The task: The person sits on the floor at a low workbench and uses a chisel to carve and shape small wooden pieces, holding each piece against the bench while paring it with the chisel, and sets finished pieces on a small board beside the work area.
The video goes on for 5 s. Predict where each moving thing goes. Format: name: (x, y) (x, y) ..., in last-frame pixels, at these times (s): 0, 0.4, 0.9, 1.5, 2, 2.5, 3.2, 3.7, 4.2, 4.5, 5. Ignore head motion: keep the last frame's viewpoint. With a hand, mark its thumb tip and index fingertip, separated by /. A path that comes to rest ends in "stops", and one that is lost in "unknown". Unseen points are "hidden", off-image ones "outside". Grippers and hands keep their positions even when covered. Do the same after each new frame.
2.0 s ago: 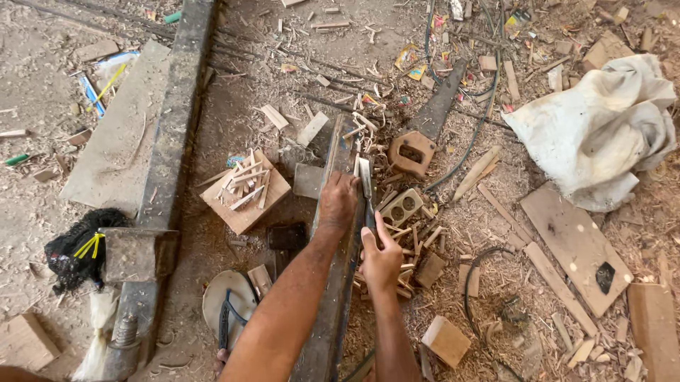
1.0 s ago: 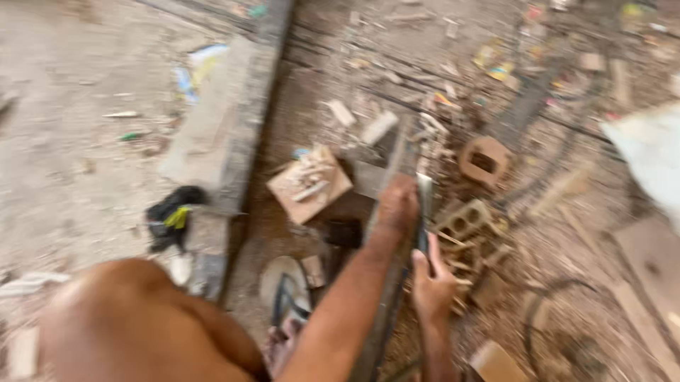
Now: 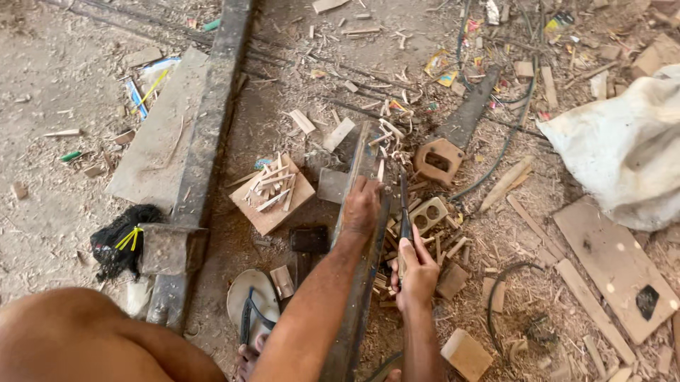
chisel with dark handle: (405, 215) (390, 204) (387, 231) (389, 213) (390, 220) (389, 207) (388, 207) (386, 217) (386, 214) (387, 213) (389, 203)
left hand: (378, 187)/(379, 181) (375, 189)/(377, 185) (376, 191)/(374, 191) (378, 194)/(376, 196) (377, 192)/(374, 192) (378, 191)/(376, 191) (378, 187)/(376, 187) (375, 189)/(372, 191) (376, 190)/(371, 191) (378, 188)/(374, 186) (378, 186)/(378, 184)
right hand: (402, 241)/(412, 224) (385, 231)/(399, 214) (382, 257)/(400, 236) (386, 249)/(398, 231) (388, 251)/(400, 232) (386, 244)/(399, 226) (385, 235)/(401, 216) (383, 251)/(395, 232) (385, 245)/(395, 227) (384, 241)/(395, 223) (386, 236)/(397, 217)

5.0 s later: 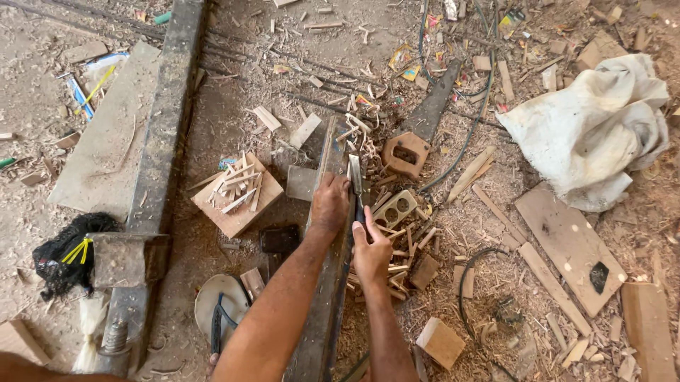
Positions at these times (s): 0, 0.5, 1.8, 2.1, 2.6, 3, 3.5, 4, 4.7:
chisel with dark handle: (358, 198) (355, 210) (427, 192) (429, 198) (457, 194) (451, 190) (410, 192) (362, 198) (360, 211)
small pale wooden peg: (350, 170) (348, 168) (248, 186) hidden hidden hidden hidden hidden hidden
small pale wooden peg: hidden hidden hidden hidden (375, 231) (358, 242) (330, 173) (340, 168) (350, 169)
left hand: (347, 182)/(346, 180) (343, 185)/(345, 184) (264, 197)/(260, 191) (360, 236)/(364, 230) (373, 235)/(374, 236) (354, 242)/(356, 242) (332, 185)/(327, 180) (342, 177)/(339, 171) (346, 184)/(343, 184)
right hand: (357, 230)/(367, 212) (353, 238)/(364, 219) (432, 229)/(440, 206) (432, 234)/(441, 211) (455, 228)/(465, 206) (452, 225)/(462, 205) (412, 226)/(419, 203) (370, 232)/(374, 211) (358, 249)/(371, 227)

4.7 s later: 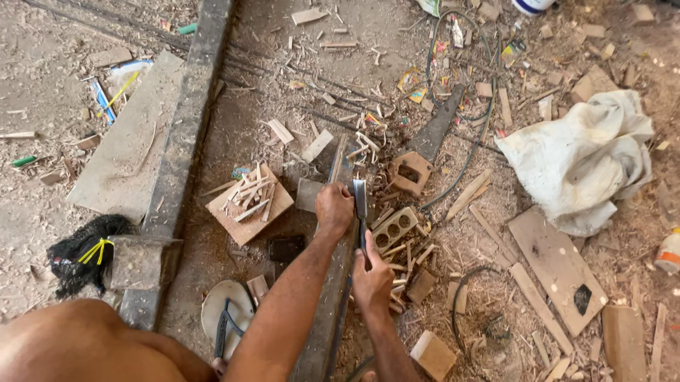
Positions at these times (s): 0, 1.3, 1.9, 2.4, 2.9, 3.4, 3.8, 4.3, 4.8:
chisel with dark handle: (362, 223) (368, 206) (361, 225) (364, 216) (362, 221) (365, 218) (366, 225) (368, 217) (360, 230)
right hand: (359, 260)/(372, 239) (367, 237)/(377, 220) (359, 249)/(372, 230) (366, 245)/(375, 227) (359, 253)/(371, 235) (363, 249)/(375, 232) (364, 247)/(375, 230) (368, 243)/(379, 226) (357, 264)/(369, 246)

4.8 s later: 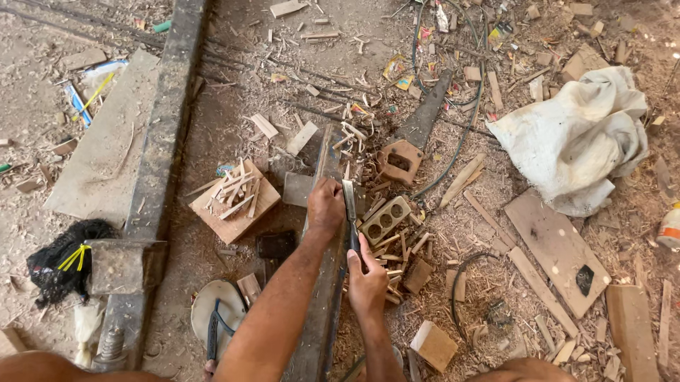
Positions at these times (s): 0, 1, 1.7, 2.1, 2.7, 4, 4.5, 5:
chisel with dark handle: (353, 223) (356, 210) (374, 222) (431, 182) (415, 193) (428, 194) stops
small pale wooden peg: (346, 173) (346, 178) (348, 177) (312, 176) hidden hidden hidden hidden
short flat wooden stick: hidden hidden hidden hidden hidden (383, 238) (372, 254) (397, 324)
left hand: (341, 191)/(340, 191) (345, 189)/(342, 192) (342, 183)/(340, 179) (304, 187)/(301, 185) (299, 204)/(303, 209) (362, 228)/(367, 228) (364, 252)/(366, 248) (370, 250)/(369, 240)
right hand: (351, 258)/(363, 239) (354, 243)/(364, 225) (376, 217)/(373, 213) (443, 216)/(447, 196) (421, 220)/(430, 200) (436, 220)/(443, 198) stops

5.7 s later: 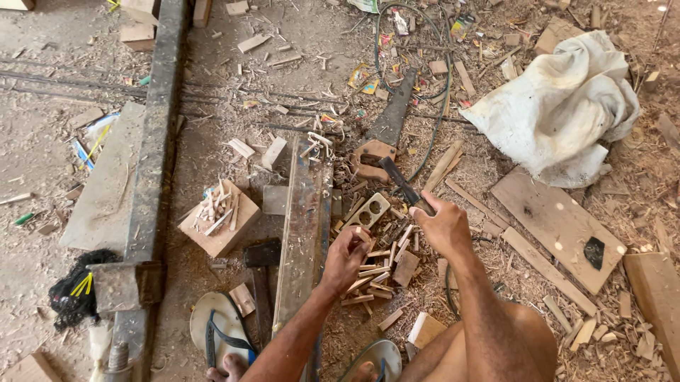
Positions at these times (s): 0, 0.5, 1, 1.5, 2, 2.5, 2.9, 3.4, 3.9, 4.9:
chisel with dark handle: (406, 188) (410, 194) (422, 219) (352, 222) (337, 242) (339, 235) (339, 231) (343, 212) (354, 214) (345, 212)
small pale wooden peg: (358, 233) (336, 211) (326, 182) (332, 188) stops
left hand: (366, 244)/(368, 239) (329, 210)/(324, 198) (327, 190)/(326, 191) (335, 203)/(334, 210) (327, 203)/(325, 207) (327, 204)/(325, 207) (326, 201)/(328, 203) (331, 199)/(329, 201) (336, 193)/(331, 189) (334, 202)/(331, 202)
right hand: (417, 214)/(425, 195) (421, 218)/(430, 199) (431, 249)/(442, 231) (350, 259)/(364, 240) (334, 276)/(350, 255) (339, 271)/(353, 252) (339, 260)/(352, 241) (346, 245)/(355, 227) (356, 235)/(363, 219) (347, 246)/(357, 227)

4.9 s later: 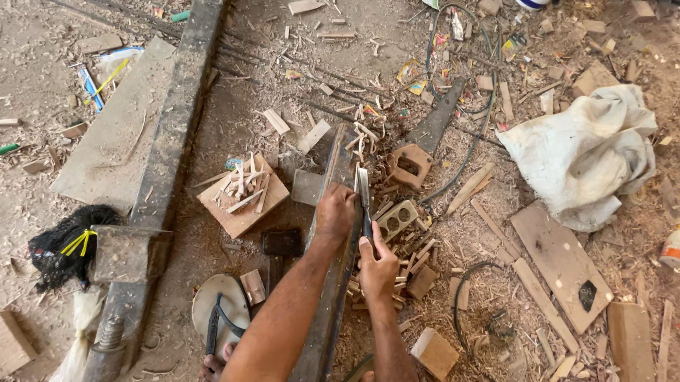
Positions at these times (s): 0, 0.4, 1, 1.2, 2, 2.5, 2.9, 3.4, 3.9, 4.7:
chisel with dark handle: (367, 210) (360, 220) (363, 219) (361, 226) (374, 219) (357, 232) (359, 218) (367, 214) (364, 211) (359, 219)
right hand: (363, 246)/(375, 228) (358, 262)/(370, 243) (360, 258)/(371, 238) (361, 253)/(371, 234) (368, 249)/(379, 232) (354, 259)/(367, 240) (357, 251)/(367, 233) (367, 237)/(374, 220) (361, 243)/(372, 225) (357, 248)/(368, 230)

